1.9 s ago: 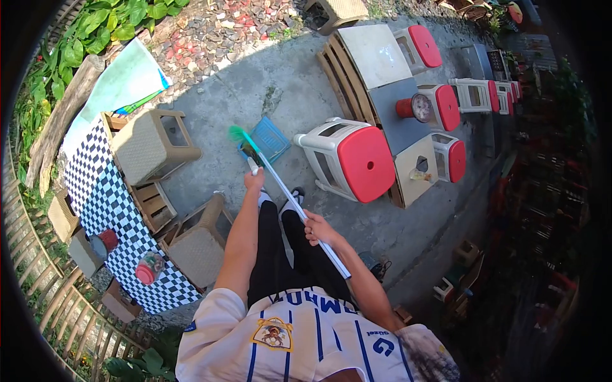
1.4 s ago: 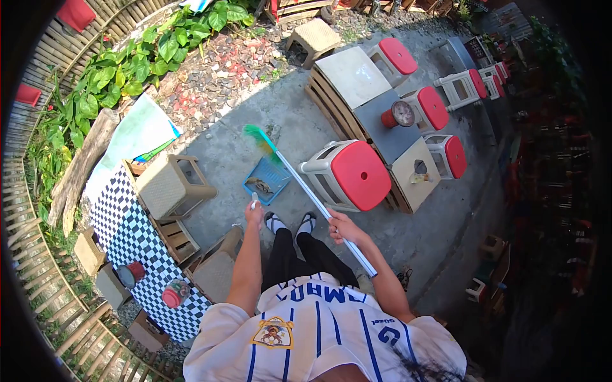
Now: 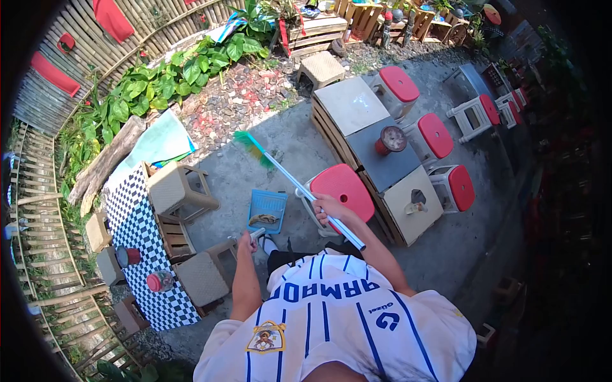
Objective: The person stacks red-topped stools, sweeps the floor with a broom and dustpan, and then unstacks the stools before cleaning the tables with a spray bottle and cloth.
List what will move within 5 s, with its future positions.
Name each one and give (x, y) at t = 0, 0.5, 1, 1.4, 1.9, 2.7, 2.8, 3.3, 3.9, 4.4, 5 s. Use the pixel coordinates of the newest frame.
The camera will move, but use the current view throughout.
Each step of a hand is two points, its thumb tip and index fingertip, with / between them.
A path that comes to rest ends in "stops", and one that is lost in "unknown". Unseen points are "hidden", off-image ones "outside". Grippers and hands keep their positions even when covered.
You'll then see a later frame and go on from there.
green broom with silver handle: (295, 181) (330, 210) (345, 249) (377, 279) (419, 289) (463, 289) (465, 293) (479, 310) (484, 320) (476, 332) (468, 341)
blue dustpan with white handle: (266, 212) (286, 224) (304, 265) (335, 291) (370, 302) (428, 301) (430, 303) (440, 321) (447, 342) (431, 349) (425, 350)
bunch of dry leaves: (264, 220) (284, 231) (301, 265) (329, 289) (361, 299) (416, 298) (418, 300) (428, 319) (432, 342) (416, 349) (409, 348)
left hand: (245, 228)/(254, 235) (296, 264)/(304, 264) (323, 292)/(329, 290) (351, 318)/(357, 314) (384, 319)/(389, 316) (438, 318)/(438, 316) (439, 320)/(439, 318) (445, 334)/(448, 332) (454, 349)/(454, 347) (438, 358)/(434, 358) (427, 366)/(421, 368)
right hand: (314, 204)/(308, 194) (355, 223)/(343, 216) (374, 255)/(361, 247) (402, 284)/(391, 273) (439, 290)/(428, 281) (478, 287)/(469, 281) (481, 291)/(472, 286) (490, 308)/(484, 304) (493, 320)/(488, 315) (486, 331)/(480, 326) (478, 341)/(474, 336)

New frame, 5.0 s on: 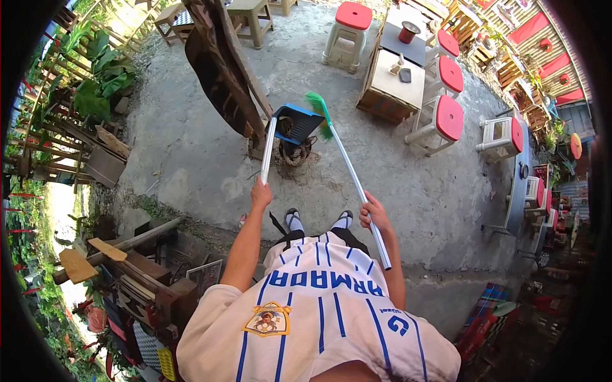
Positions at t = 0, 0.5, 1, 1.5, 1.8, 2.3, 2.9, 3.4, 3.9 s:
green broom with silver handle: (351, 170) (346, 174) (347, 179) (348, 196) (350, 199) (334, 203) (333, 210) (325, 204) (319, 204)
bunch of dry leaves: (284, 126) (294, 151) stops
left hand: (267, 184)/(259, 177) (261, 189)/(253, 179) (263, 183)/(255, 175) (264, 182)/(257, 174) (265, 184)/(258, 175) (269, 185)/(262, 177) (267, 197)/(259, 187) (266, 191)/(258, 180) (256, 195)/(249, 183)
right hand: (363, 204)/(363, 191) (356, 211)/(357, 198) (357, 225)/(359, 208) (356, 240)/(356, 226) (360, 240)/(359, 228) (343, 236)/(340, 225) (344, 239)/(341, 231) (335, 238)/(332, 237) (330, 239)/(327, 233)

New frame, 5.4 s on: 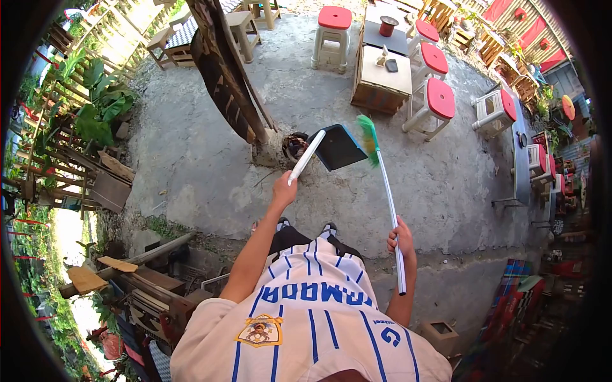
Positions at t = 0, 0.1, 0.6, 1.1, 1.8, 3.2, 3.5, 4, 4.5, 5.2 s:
green broom with silver handle: (389, 195) (393, 199) (378, 210) (323, 203) (273, 189) (261, 150) (262, 153) (262, 153) (262, 153) hidden
blue dustpan with white handle: (335, 148) (338, 161) (318, 200) (274, 192) (249, 186) (264, 178) stops
left hand: (295, 178)/(291, 170) (305, 179)/(301, 174) (299, 182)/(293, 184) (249, 177)/(247, 179) (233, 170)/(235, 168) (227, 146)/(227, 142) (222, 143)/(224, 139) (257, 139)/(261, 136) (327, 119)/(325, 117) (322, 83)/(319, 85)
right hand: (395, 227)/(396, 216) (399, 228)/(401, 216) (386, 218)/(385, 223) (314, 197)/(318, 205) (252, 182)/(252, 179) (240, 119)/(249, 118) (245, 132)/(254, 132) (302, 164)/(306, 167) (372, 156)/(372, 161) (375, 86)/(374, 90)

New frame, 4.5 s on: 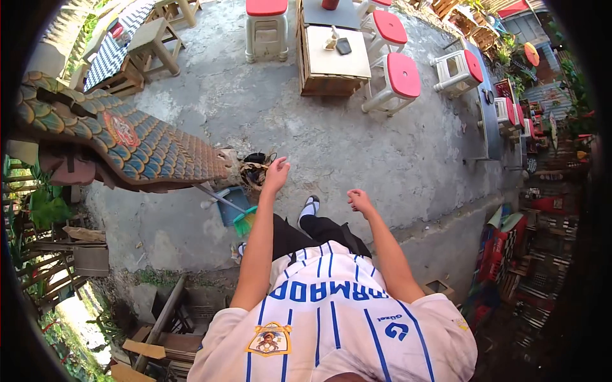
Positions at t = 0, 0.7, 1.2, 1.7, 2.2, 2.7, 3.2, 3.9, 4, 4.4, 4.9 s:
white stool with red top: (267, 11) (267, 11) (267, 11) (266, 9) (266, 8) (269, 5) outside outside outside (246, 22) (270, 53)
left hand: (288, 164)/(285, 158) (269, 107)/(265, 107) (249, 28)/(245, 32) (254, 5)/(241, 4) outside outside/(253, 3) outside outside outside (226, 26)/(218, 26) (253, 56)/(245, 54)
right hand: (348, 192)/(348, 193) (336, 96)/(335, 100) (300, 13)/(300, 17) outside/(291, 4) outside/(285, 2) outside outside outside outside (274, 7)/(279, 11) (288, 44)/(292, 47)

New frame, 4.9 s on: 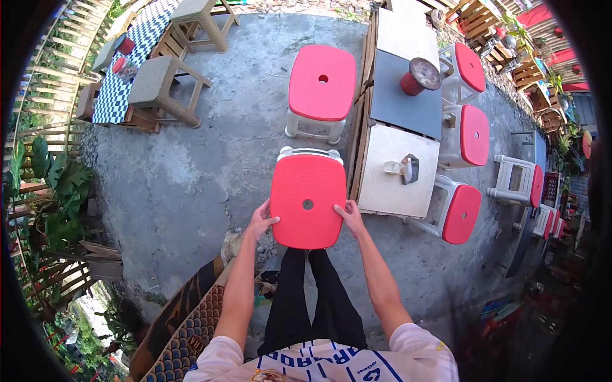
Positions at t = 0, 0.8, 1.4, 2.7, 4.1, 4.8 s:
white stool with red top: (308, 201) (310, 184) stops
white stool with red top: (321, 85) (321, 85) (321, 85) (325, 84) (325, 5) outside
left hand: (281, 219)/(272, 197) (284, 194)/(279, 179) (232, 162)/(232, 155) (308, 79)/(295, 76) outside outside
right hand: (336, 204)/(341, 201) (335, 188)/(337, 189) (292, 168)/(299, 166) (340, 73)/(351, 82) outside outside

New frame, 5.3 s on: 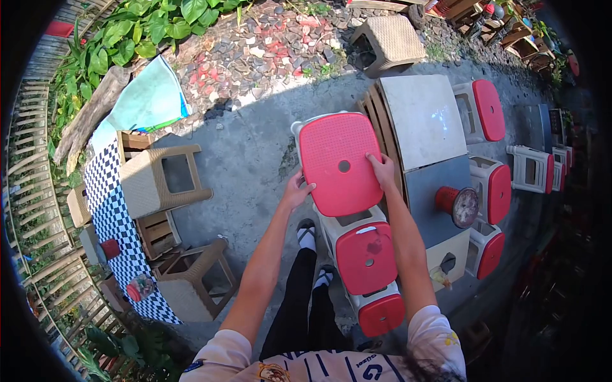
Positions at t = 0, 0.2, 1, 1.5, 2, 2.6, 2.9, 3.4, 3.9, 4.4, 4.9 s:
white stool with red top: (342, 163) (342, 154) stops
clear spray bottle: (441, 277) (441, 277) (441, 277) (441, 277) (441, 277) (441, 277) (441, 277) (441, 277) (444, 281) (461, 286) (466, 291)
left hand: (317, 185)/(309, 164) (316, 170)/(308, 153) (304, 195)/(301, 185) (324, 297)/(319, 282) (336, 361)/(335, 350) (341, 357)/(341, 348) (360, 355)/(360, 345) (404, 333)/(402, 325) (426, 319)/(423, 314) (446, 275)/(440, 269) (458, 281)/(456, 281)
right hand: (368, 154)/(372, 156) (365, 144)/(370, 147) (366, 154)/(385, 154) (368, 291)/(375, 282) (379, 349)/(383, 343) (385, 362)/(387, 357) (399, 359)/(400, 354) (435, 309)/(441, 301) (447, 288)/(452, 280) (464, 292)/(467, 289) (469, 298)/(472, 293)

